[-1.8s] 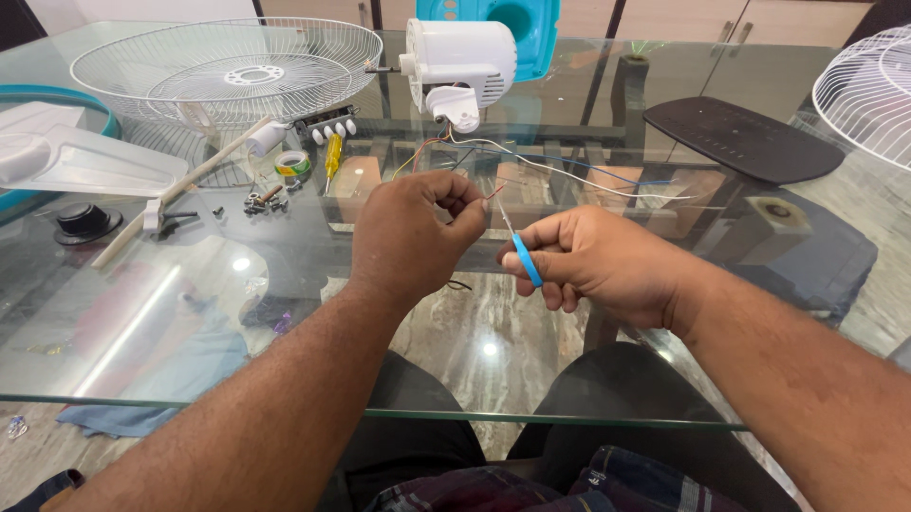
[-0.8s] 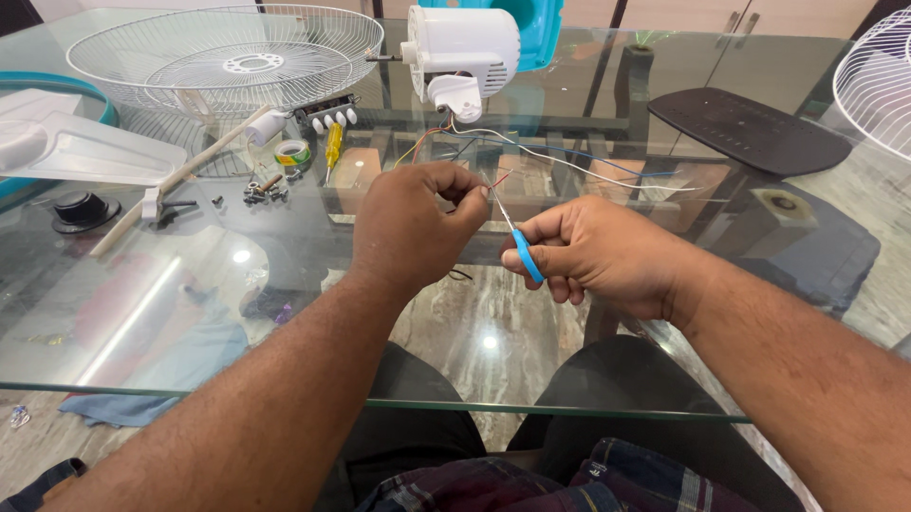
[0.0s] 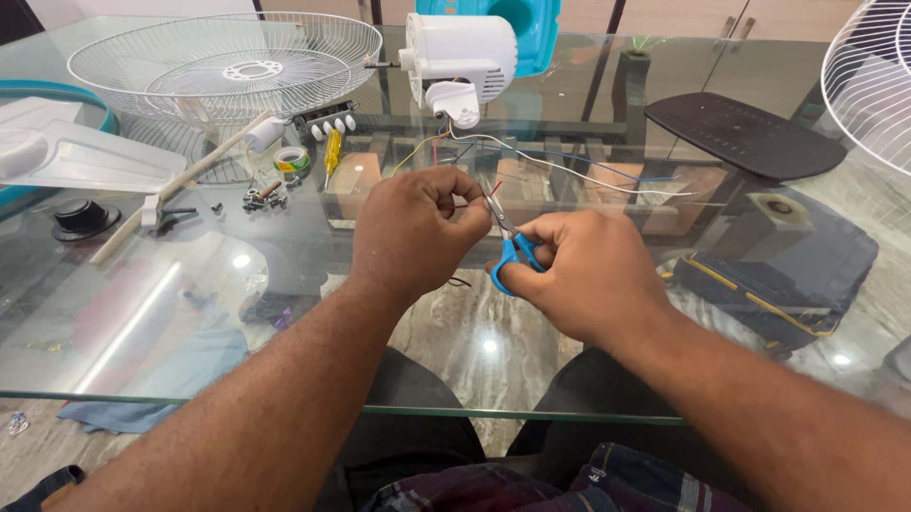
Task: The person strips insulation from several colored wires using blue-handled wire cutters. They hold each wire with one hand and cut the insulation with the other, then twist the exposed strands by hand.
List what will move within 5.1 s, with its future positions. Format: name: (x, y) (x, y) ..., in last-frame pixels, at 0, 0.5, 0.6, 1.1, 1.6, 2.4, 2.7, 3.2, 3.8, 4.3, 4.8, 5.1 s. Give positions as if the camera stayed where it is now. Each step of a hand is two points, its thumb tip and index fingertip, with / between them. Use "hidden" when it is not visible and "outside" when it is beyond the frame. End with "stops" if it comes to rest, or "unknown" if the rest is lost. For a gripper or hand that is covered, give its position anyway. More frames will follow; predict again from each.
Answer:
blue-handled scissors: (511, 247) (508, 250) (507, 249) (509, 249) (549, 219) (578, 228) (576, 237) (539, 243) (539, 243) (539, 243) (539, 243) (556, 238)
red wire: (484, 199) (480, 202) (479, 203) (476, 204) (441, 188) (482, 200) (484, 205) (488, 213) (500, 215) (499, 216) (487, 217) (485, 210)
left hand: (478, 208)/(472, 210) (478, 212)/(463, 218) (476, 211)/(462, 219) (482, 213)/(459, 224) (452, 194)/(435, 208) (484, 211)/(483, 204) (486, 212)/(487, 207) (491, 218)/(490, 211) (503, 226)/(501, 220) (500, 224)/(498, 218) (496, 222)/(493, 220) (492, 217)/(491, 214)
right hand: (507, 270)/(514, 250) (498, 269)/(514, 254) (496, 268)/(515, 255) (493, 264)/(514, 248) (527, 224)/(534, 233) (579, 254)/(595, 217) (577, 260)/(585, 234) (546, 226)/(557, 207) (528, 213)/(521, 220) (521, 227)/(520, 220) (532, 253)/(551, 234) (552, 259)/(553, 221)

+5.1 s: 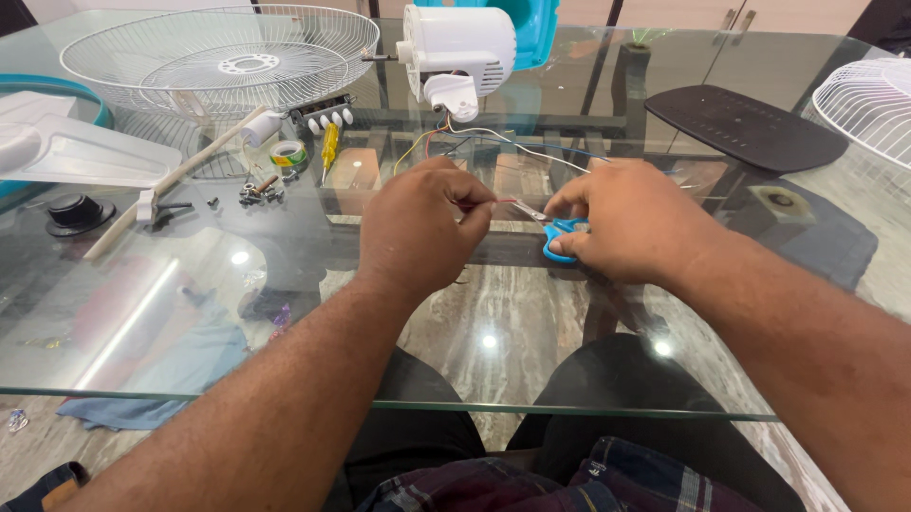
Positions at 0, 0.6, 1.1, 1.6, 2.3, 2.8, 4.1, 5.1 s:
blue-handled scissors: (555, 229) (552, 209) (521, 209) (518, 213) (502, 230) (502, 233) (510, 234) (513, 235)
red wire: (484, 202) (478, 189) (493, 209) (468, 188) (476, 192) (477, 192) stops
left hand: (491, 209)/(490, 206) (481, 199)/(477, 195) (503, 222)/(496, 214) (468, 194)/(462, 192) (476, 197)/(475, 193) stops
right hand: (551, 252)/(552, 213) (557, 216)/(544, 207) (517, 219)/(503, 229) (517, 212)/(502, 231) (496, 223)/(493, 254) (497, 234)/(497, 258) (499, 259)/(511, 246) (504, 259)/(514, 240)

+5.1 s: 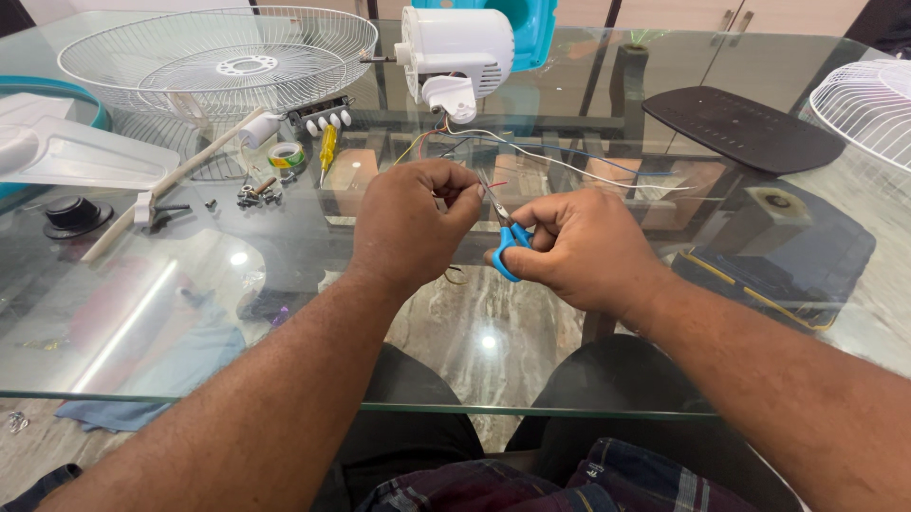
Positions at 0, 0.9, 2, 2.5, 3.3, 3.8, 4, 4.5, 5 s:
right hand: (501, 259)/(511, 240) (495, 262)/(509, 255) (495, 252)/(495, 249) (492, 250)/(498, 252) (492, 255)/(496, 247) (496, 251)/(496, 242) (499, 236)/(499, 241) (495, 253)/(496, 253) (496, 253)/(498, 255)

